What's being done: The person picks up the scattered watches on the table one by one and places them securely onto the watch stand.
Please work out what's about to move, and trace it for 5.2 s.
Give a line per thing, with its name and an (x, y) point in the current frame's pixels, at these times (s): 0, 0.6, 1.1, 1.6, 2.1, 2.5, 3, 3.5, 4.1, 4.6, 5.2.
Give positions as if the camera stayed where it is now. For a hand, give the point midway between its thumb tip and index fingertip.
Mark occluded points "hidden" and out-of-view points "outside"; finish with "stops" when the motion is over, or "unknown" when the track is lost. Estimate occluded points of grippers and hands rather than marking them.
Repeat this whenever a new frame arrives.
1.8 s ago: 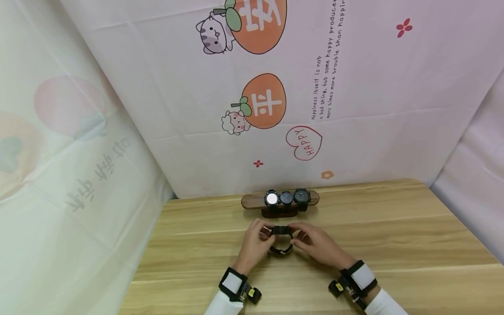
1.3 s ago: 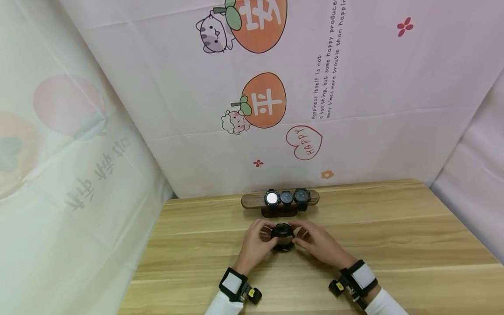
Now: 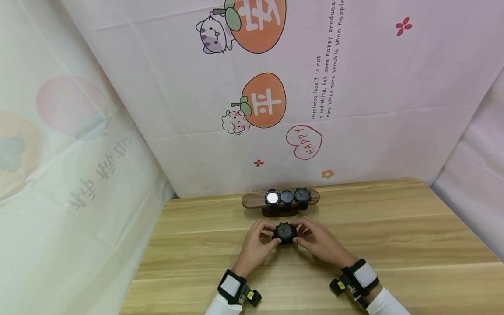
right hand: (296, 232) (296, 231) (298, 232) (298, 232) (295, 230) (296, 232) (296, 232) (299, 229) (320, 205) (323, 197) (319, 197)

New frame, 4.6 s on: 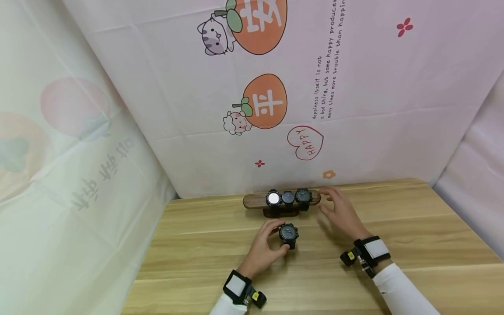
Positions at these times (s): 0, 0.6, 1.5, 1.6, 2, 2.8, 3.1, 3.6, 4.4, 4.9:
black digital wristwatch: (288, 234) (286, 233) (268, 226) (266, 225) (257, 222) (246, 217) (245, 215) (243, 213) (242, 209) (242, 207)
left hand: (292, 234) (289, 232) (272, 227) (270, 226) (261, 222) (251, 217) (248, 216) (247, 214) (245, 210) (245, 208)

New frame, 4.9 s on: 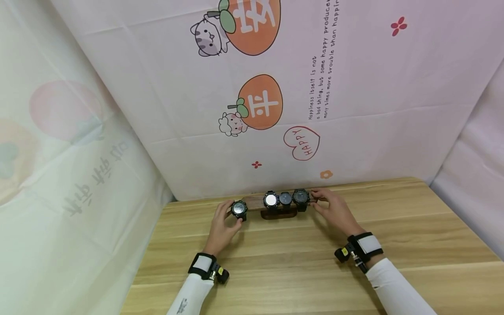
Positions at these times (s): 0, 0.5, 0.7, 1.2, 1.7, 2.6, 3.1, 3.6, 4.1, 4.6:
black digital wristwatch: (239, 209) (240, 207) (241, 206) (243, 204) (245, 204) (250, 202) (253, 202) stops
left hand: (243, 210) (244, 208) (244, 207) (246, 205) (249, 203) (254, 202) (256, 202) stops

